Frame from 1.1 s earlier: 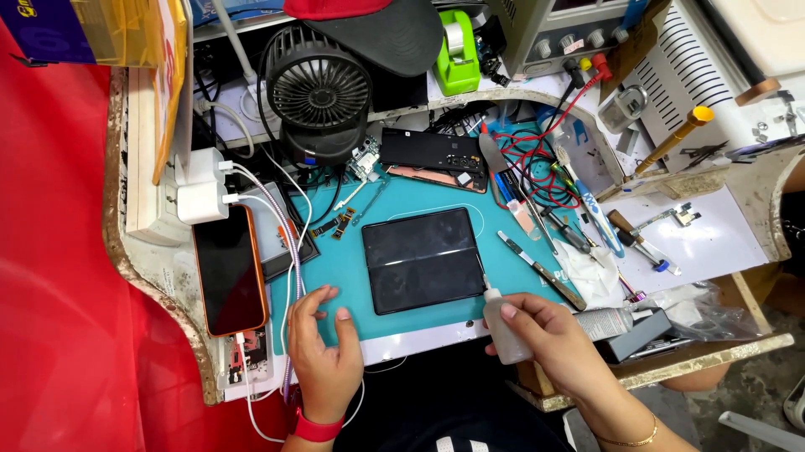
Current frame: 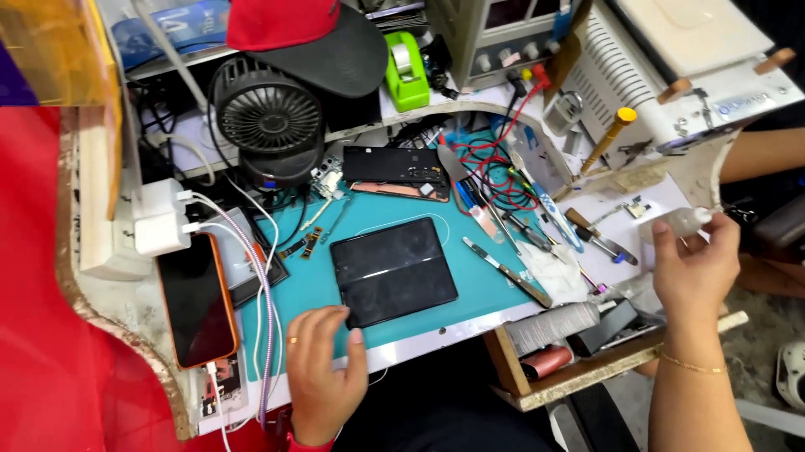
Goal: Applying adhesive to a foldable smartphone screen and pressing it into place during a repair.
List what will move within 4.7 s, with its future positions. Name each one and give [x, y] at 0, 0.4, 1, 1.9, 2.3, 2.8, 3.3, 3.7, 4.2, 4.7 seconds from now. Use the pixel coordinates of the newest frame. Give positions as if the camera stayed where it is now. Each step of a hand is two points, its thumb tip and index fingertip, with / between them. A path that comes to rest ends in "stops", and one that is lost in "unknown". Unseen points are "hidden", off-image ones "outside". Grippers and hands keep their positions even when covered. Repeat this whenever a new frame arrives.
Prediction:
slim metal blade tool with dark handle: [507, 272] [505, 271] [493, 301] [476, 289] [475, 285] [472, 285] [471, 286] [469, 288] [480, 291] [508, 355]
left hand: [353, 332]/[347, 316] [415, 324]/[418, 299] [427, 307]/[445, 281] [429, 305]/[444, 284] [430, 308]/[444, 284] [431, 306]/[444, 286] [431, 309]/[446, 283] [430, 308]/[444, 284] [430, 310]/[443, 284] [448, 306]/[455, 288]
right hand: [662, 225]/[704, 220] [513, 267]/[514, 251] [470, 276]/[470, 278] [456, 270]/[460, 284] [457, 270]/[460, 283] [458, 271]/[460, 285] [458, 274]/[459, 284] [459, 276]/[462, 288] [463, 271]/[463, 282] [479, 315]/[482, 332]

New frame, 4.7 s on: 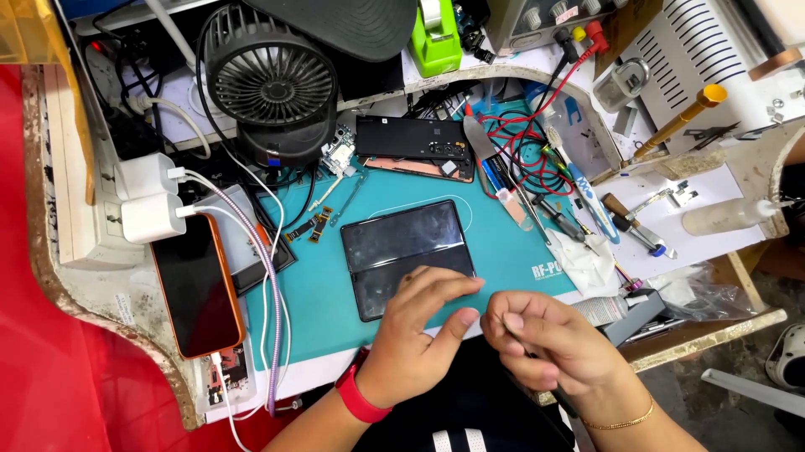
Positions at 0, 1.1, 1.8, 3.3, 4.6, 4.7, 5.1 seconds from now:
slim metal blade tool with dark handle: [538, 364] [514, 302] [494, 281] stops
left hand: [476, 312]/[483, 290] [446, 279]/[453, 284] [460, 291]/[466, 283] stops
right hand: [506, 317]/[508, 334] [496, 284]/[496, 291] [482, 262]/[483, 273] stops

